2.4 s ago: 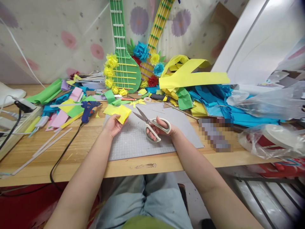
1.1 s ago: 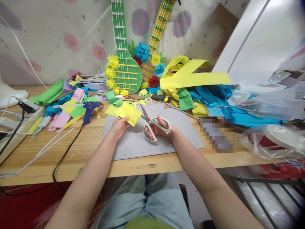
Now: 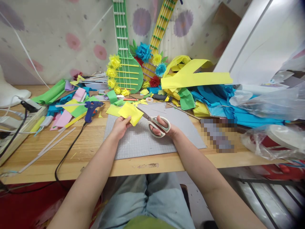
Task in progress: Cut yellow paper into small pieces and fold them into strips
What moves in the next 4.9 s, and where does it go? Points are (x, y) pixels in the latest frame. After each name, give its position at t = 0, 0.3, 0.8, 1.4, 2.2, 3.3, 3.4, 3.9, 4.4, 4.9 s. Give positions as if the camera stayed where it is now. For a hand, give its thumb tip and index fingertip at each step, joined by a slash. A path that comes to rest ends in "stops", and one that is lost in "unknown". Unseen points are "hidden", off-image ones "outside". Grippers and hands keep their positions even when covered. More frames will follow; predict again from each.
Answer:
white-handled scissors: (153, 122) (153, 121) (151, 121) (150, 121) (151, 121) (152, 122) (153, 122) (153, 112) (158, 111) (153, 110)
folded yellow paper stack: (131, 113) (131, 113) (135, 115) (136, 116) (137, 116) (136, 116) (134, 115) (140, 118) stops
left hand: (131, 117)/(132, 114) (132, 117)/(132, 115) (135, 118)/(135, 116) (137, 120)/(138, 119) (139, 120)/(138, 119) (137, 120)/(136, 118) (135, 118)/(133, 116) (134, 119)/(138, 118) (134, 117)/(132, 111) (140, 120)/(138, 119)
right hand: (157, 115)/(152, 129) (157, 115)/(151, 129) (156, 113)/(148, 128) (154, 112)/(147, 128) (156, 112)/(147, 129) (158, 113)/(149, 132) (160, 115)/(151, 133) (149, 110)/(145, 117) (147, 118)/(146, 115) (144, 119)/(146, 115)

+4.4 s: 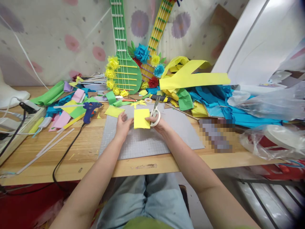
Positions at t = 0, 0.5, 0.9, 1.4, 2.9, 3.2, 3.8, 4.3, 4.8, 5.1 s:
white-handled scissors: (156, 111) (152, 110) (152, 118) (145, 128) (146, 127) (149, 125) (147, 126) (149, 124) (147, 123) (146, 123)
folded yellow paper stack: (142, 118) (140, 119) (120, 111) (121, 111) (121, 111) (122, 111) (122, 111) (123, 111) (128, 110) (128, 111)
left hand: (133, 117)/(130, 112) (138, 121)/(137, 119) (119, 115)/(120, 112) (118, 115)/(119, 112) (118, 114)/(119, 111) (118, 115)/(119, 111) (119, 115)/(119, 113) (120, 114)/(120, 110) (127, 115)/(127, 110) (127, 116)/(127, 111)
right hand: (146, 119)/(144, 115) (142, 120)/(145, 116) (156, 112)/(146, 126) (149, 117)/(141, 141) (151, 116)/(141, 141) (155, 114)/(143, 137) (153, 115)/(142, 138) (154, 113)/(142, 136) (155, 114)/(140, 133) (156, 115)/(138, 131)

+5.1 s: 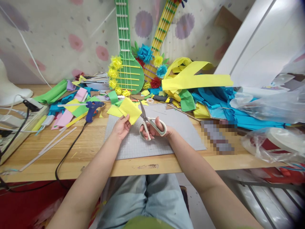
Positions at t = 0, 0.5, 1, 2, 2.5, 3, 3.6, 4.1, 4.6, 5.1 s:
white-handled scissors: (149, 123) (148, 123) (147, 122) (151, 121) (166, 111) (166, 113) (168, 114) stops
folded yellow paper stack: (130, 111) (129, 111) (129, 111) (127, 111) (128, 115) (130, 119) (113, 106) (116, 109) (117, 113) (117, 113)
left hand: (129, 115)/(129, 111) (129, 116)/(129, 112) (130, 116)/(130, 112) (128, 116)/(127, 112) (131, 119)/(129, 116) (133, 120)/(131, 117) (117, 110)/(113, 104) (118, 109)/(114, 106) (114, 111)/(111, 107) (121, 114)/(120, 114)
right hand: (158, 116)/(141, 131) (156, 116)/(141, 132) (155, 112)/(140, 131) (158, 114)/(147, 130) (166, 117)/(171, 114) (169, 113)/(172, 109) (166, 114)/(165, 111) (163, 116)/(162, 112) (163, 117)/(161, 114) (164, 118)/(161, 115)

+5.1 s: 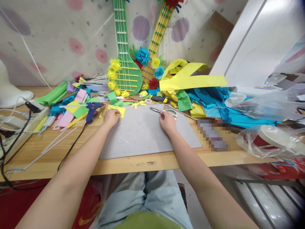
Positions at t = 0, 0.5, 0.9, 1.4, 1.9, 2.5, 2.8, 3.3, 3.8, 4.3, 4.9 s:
small thin yellow paper sheet: hidden (111, 109) (142, 117) (137, 122) (138, 125) (138, 121) (139, 120) (139, 120) (141, 122) stops
left hand: (120, 114)/(120, 115) (115, 105)/(115, 106) (142, 119)/(141, 120) (136, 127)/(135, 118) (132, 124)/(135, 118) (135, 125)/(133, 115) (135, 123)/(133, 112) (134, 121)/(136, 118) (138, 125)/(137, 125) (135, 121)/(133, 117) (136, 121)/(135, 118)
right hand: (161, 118)/(159, 115) (161, 115)/(160, 112) (146, 118)/(141, 114) (147, 122)/(146, 122) (148, 122)/(144, 122) (145, 123)/(148, 114) (144, 124)/(148, 115) (144, 124)/(147, 113) (147, 125)/(146, 124) (147, 122)/(150, 115) (148, 122)/(150, 115)

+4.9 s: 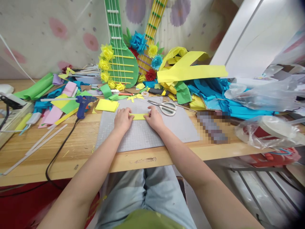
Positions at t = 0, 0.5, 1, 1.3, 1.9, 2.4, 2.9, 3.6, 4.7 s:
left hand: (132, 116)/(132, 113) (138, 118)/(134, 115) (132, 119)/(133, 115) (126, 115)/(129, 112) (134, 115)/(131, 111) (137, 119)/(139, 117) (134, 122)/(136, 121) (134, 122)/(136, 121) (138, 119)/(136, 120)
right hand: (146, 116)/(147, 109) (142, 117)/(145, 109) (149, 118)/(146, 108) (153, 116)/(147, 110) (149, 113)/(145, 108) (146, 117)/(140, 115) (146, 120)/(141, 121) (142, 121)/(141, 121) (142, 119)/(144, 120)

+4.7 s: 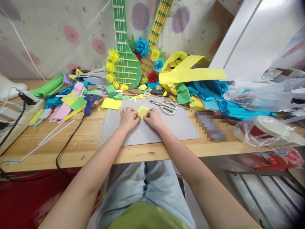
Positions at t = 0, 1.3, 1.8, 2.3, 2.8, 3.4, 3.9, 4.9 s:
left hand: (140, 117)/(138, 118) (143, 117)/(141, 117) (131, 118)/(136, 111) (132, 113)/(134, 108) (136, 120)/(140, 112) (133, 118)/(139, 112) (139, 117)/(138, 119) (139, 115)/(137, 116)
right hand: (144, 117)/(146, 118) (147, 117)/(146, 113) (151, 112)/(150, 109) (148, 116)/(147, 108) (151, 120)/(144, 114) (141, 119)/(139, 114) (147, 119)/(143, 109) (144, 116)/(143, 111)

